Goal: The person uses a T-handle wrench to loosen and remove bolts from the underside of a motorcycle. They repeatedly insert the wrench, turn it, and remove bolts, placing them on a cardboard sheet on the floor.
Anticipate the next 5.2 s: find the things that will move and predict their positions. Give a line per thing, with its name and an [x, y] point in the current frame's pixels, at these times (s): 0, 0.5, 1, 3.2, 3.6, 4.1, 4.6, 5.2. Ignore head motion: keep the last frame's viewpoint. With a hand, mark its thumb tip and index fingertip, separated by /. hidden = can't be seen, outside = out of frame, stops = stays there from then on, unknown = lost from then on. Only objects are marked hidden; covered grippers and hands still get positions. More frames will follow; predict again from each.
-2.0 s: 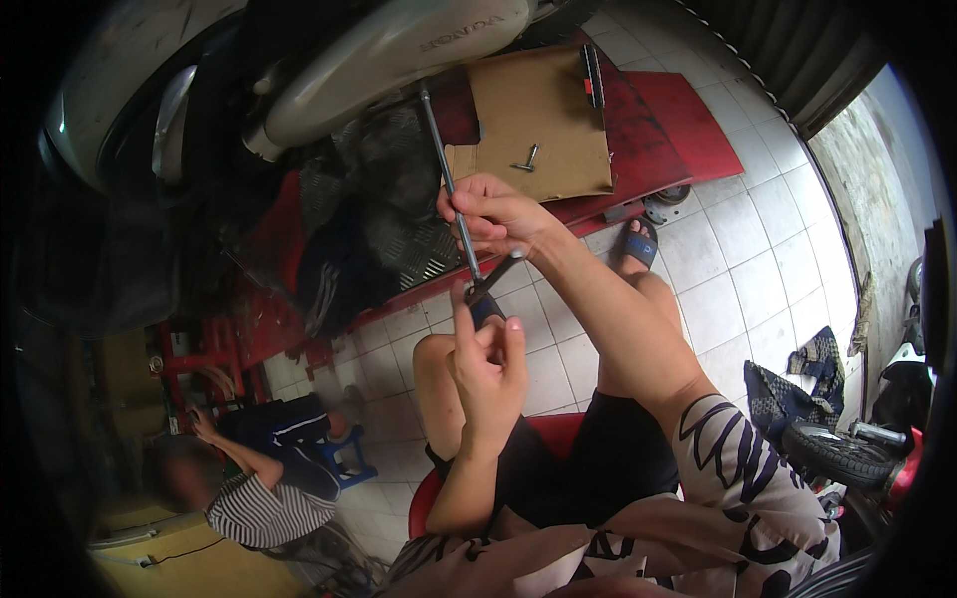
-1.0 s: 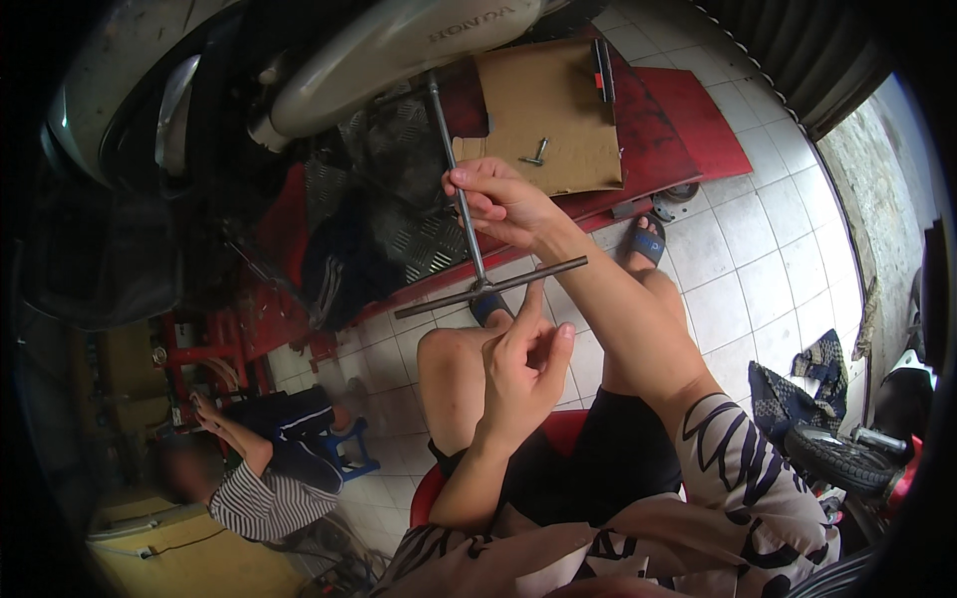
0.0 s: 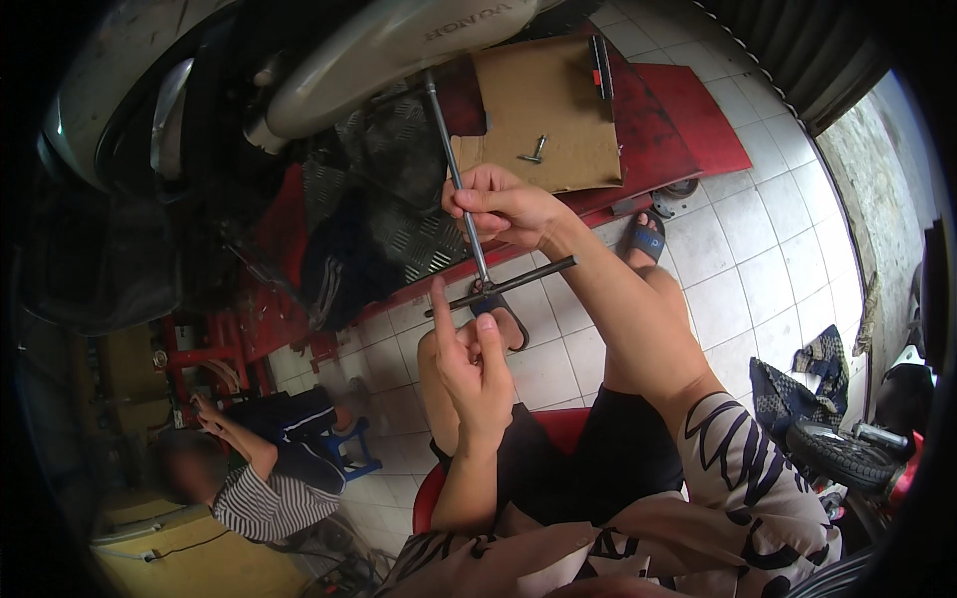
metal T-handle socket wrench: [459, 191] [453, 197] [459, 195] [599, 138] [599, 136] [597, 132] [580, 133] [555, 139]
left hand: [489, 318]/[440, 279] [533, 323]/[491, 279] [562, 341]/[530, 286] [494, 178]/[492, 173] [535, 186]/[536, 179] [619, 244]/[616, 209] [629, 238]/[608, 219] [581, 192]/[635, 228]
right hand: [458, 196]/[462, 217] [448, 186]/[446, 209] [451, 174]/[448, 194] [580, 108]/[598, 135] [578, 106]/[598, 132] [568, 97]/[588, 124] [555, 93]/[569, 120] [552, 119]/[540, 142]

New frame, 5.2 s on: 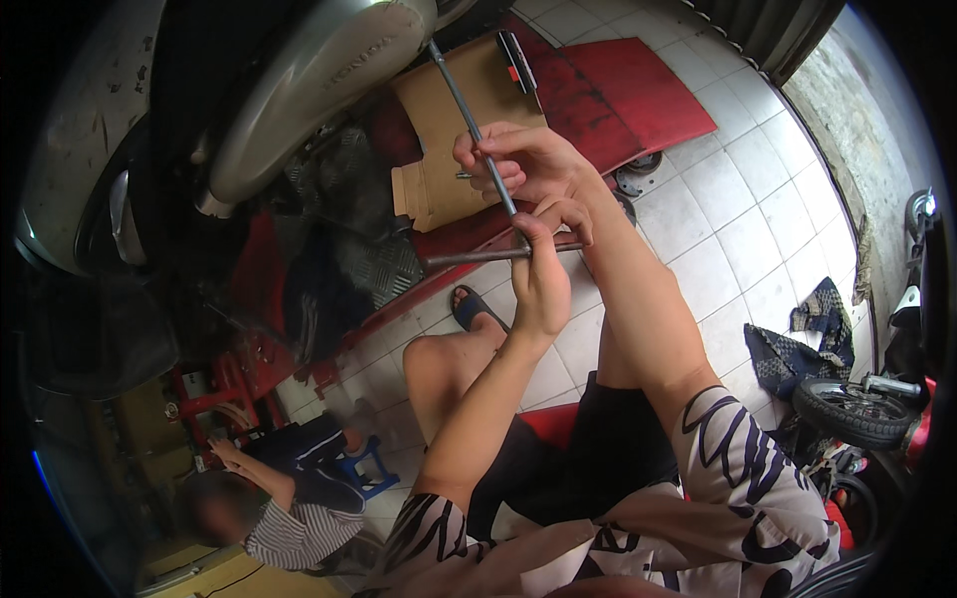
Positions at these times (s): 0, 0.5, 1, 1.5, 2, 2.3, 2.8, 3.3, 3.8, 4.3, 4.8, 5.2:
metal T-handle socket wrench: [486, 157] [498, 147] [487, 145] [461, 159] [458, 164] [465, 161] [468, 169] [487, 163] [505, 156] [511, 155] [501, 159] [489, 164]
left hand: [517, 212]/[587, 234] [506, 275]/[537, 262] [543, 258]/[526, 234] [459, 261]/[438, 236] [534, 273]/[541, 260] [485, 264]/[514, 221] [426, 266]/[446, 242] [499, 172]/[515, 186] [506, 172]/[526, 169] [510, 167]/[529, 168] [503, 164]/[522, 168] [479, 160]/[507, 159]
right hand: [480, 135]/[472, 162] [482, 133]/[493, 161] [466, 139]/[484, 171] [457, 160]/[453, 189] [445, 163]/[450, 191] [460, 156]/[447, 178] [450, 141]/[475, 166] [477, 133]/[490, 162] [499, 111]/[496, 136] [504, 111]/[499, 128] [492, 112]/[492, 130] [485, 121]/[481, 136]

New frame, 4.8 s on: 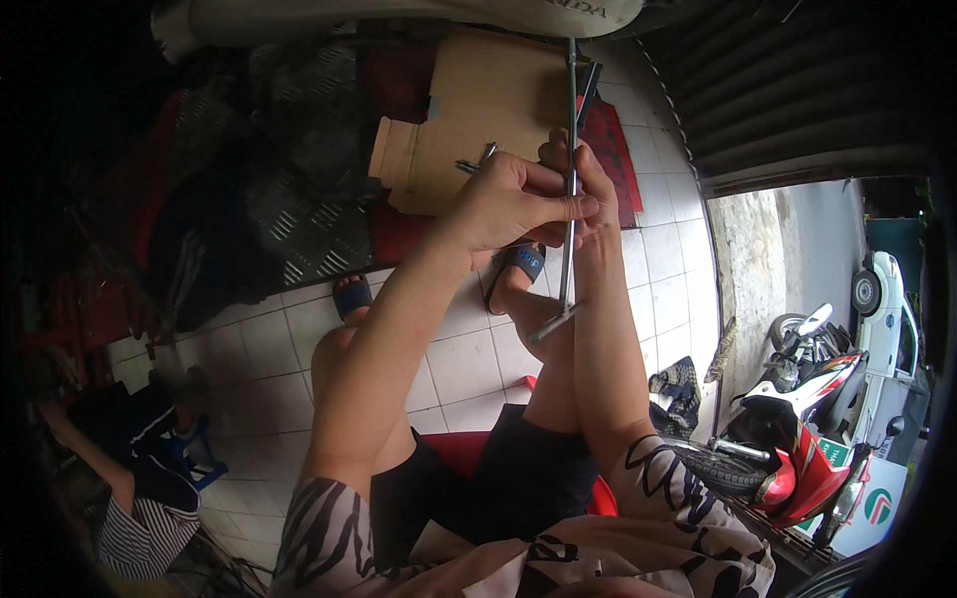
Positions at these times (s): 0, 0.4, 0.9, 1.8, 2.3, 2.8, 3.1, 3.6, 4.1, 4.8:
metal T-handle socket wrench: [571, 191] [560, 189] [546, 180] [533, 176] [548, 186] [526, 225] [503, 228] [544, 209] [567, 194] [583, 201]
left hand: [592, 204]/[589, 212] [569, 185]/[583, 196] [556, 185]/[557, 196] [532, 175]/[541, 188] [558, 218]/[554, 221] [534, 261]/[535, 265] [510, 264]/[512, 265] [551, 229]/[559, 232] [575, 204]/[586, 203] [593, 229]/[600, 225]
right hand: [588, 143]/[563, 154] [575, 145]/[554, 153] [559, 148]/[532, 159] [562, 154]/[531, 164] [568, 140]/[546, 148] [632, 92]/[594, 41] [636, 87]/[602, 44] [561, 159]/[530, 180] [572, 132]/[562, 168] [594, 152]/[572, 170]

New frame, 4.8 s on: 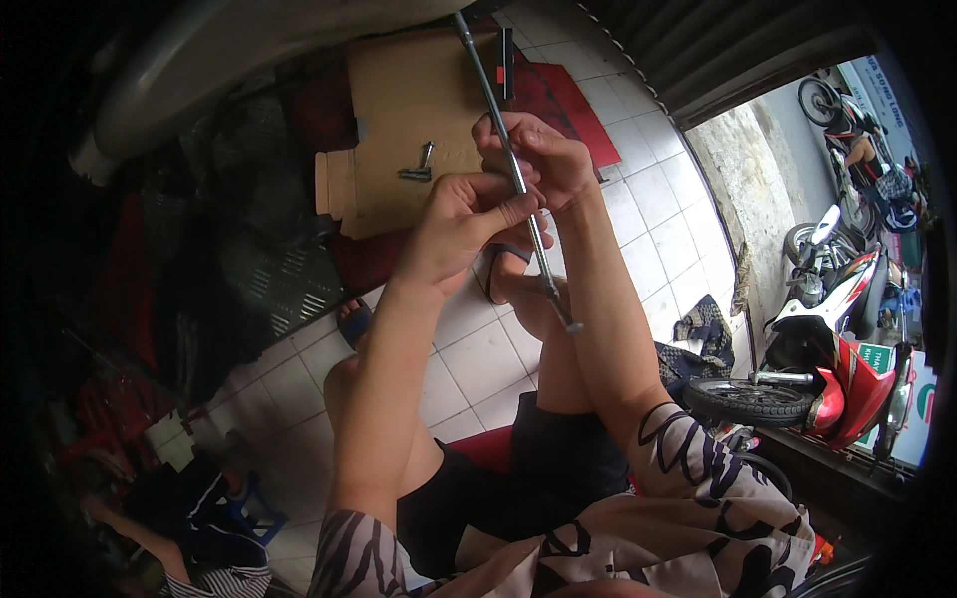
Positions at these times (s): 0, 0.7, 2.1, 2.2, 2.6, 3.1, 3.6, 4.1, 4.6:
metal T-handle socket wrench: [517, 175] [492, 177] [471, 166] [459, 164] [463, 168] [465, 188] [439, 203] [415, 216] [442, 207]
left hand: [533, 200]/[545, 193] [493, 188]/[512, 187] [471, 182]/[490, 166] [460, 179]/[480, 162] [467, 173]/[488, 156] [477, 183]/[493, 189] unknown
right hand: [511, 121]/[497, 147] [491, 142]/[459, 132] [475, 133]/[452, 140] [468, 125]/[443, 132] [469, 120]/[445, 128] [509, 76]/[483, 96] [559, 43]/[508, 11] [496, 69]/[460, 71] [429, 171]/[440, 195]

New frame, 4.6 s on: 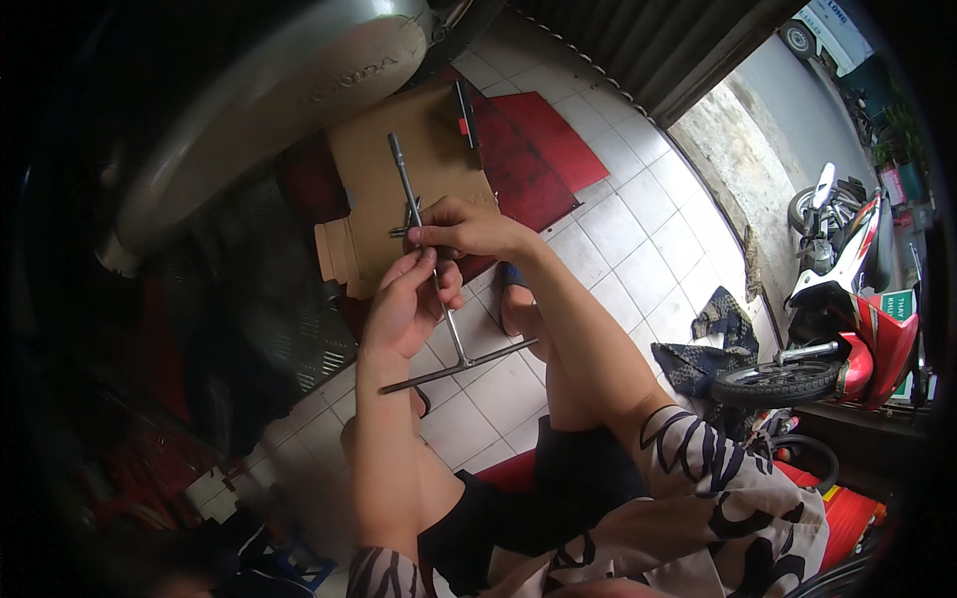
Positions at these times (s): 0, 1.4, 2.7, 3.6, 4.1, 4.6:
metal T-handle socket wrench: [428, 260] [552, 118] [557, 106] [549, 106] [541, 63] [556, 110]
left hand: [429, 245]/[447, 252] [551, 291]/[552, 260] [563, 282]/[565, 266] [732, 196]/[714, 157] [732, 88]/[723, 120] [626, 220]/[601, 165]
right hand: [411, 230]/[425, 249] [525, 61]/[546, 87] [530, 48]/[556, 75] [487, 43]/[513, 64] [484, 47]/[497, 65] [552, 102]/[553, 133]

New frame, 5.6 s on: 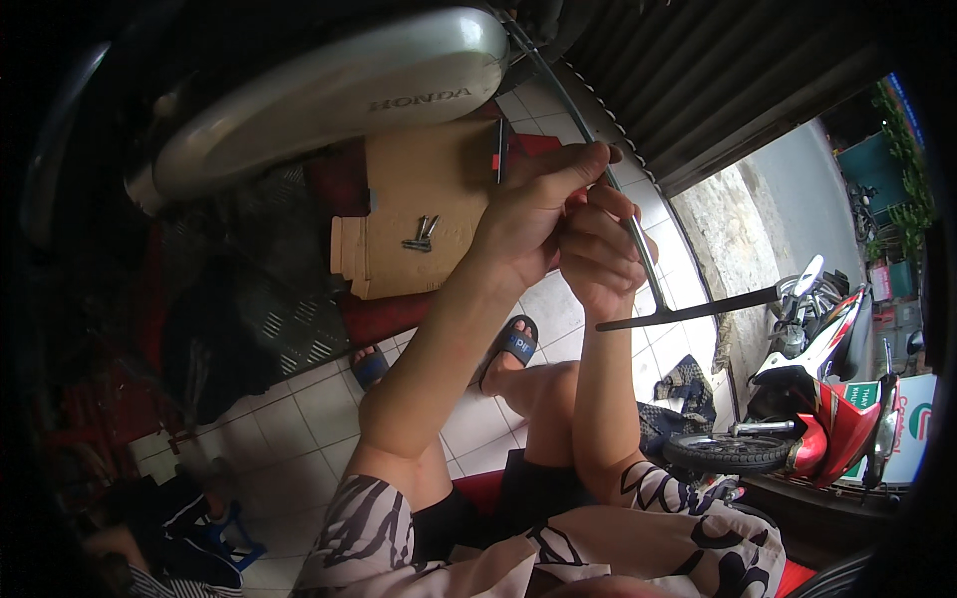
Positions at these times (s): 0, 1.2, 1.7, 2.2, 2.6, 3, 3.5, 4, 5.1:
metal T-handle socket wrench: [606, 167] [592, 186] [596, 193] [606, 193] [624, 185] [613, 180] [605, 180] [596, 182] [592, 191]
left hand: [597, 148]/[615, 164] [577, 158]/[596, 166] [574, 148]/[600, 154] [632, 225]/[640, 229] [633, 205]/[642, 206] [626, 196]/[635, 198] [620, 198]/[629, 207] [613, 194]/[628, 192] [601, 181]/[620, 185]
right hand: [641, 191]/[632, 218] [677, 292]/[625, 318] [712, 297]/[699, 300] [718, 302]/[728, 280] [617, 355]/[648, 283] [622, 385]/[670, 299] [610, 376]/[651, 301] [583, 408]/[610, 313] [561, 423]/[583, 334]

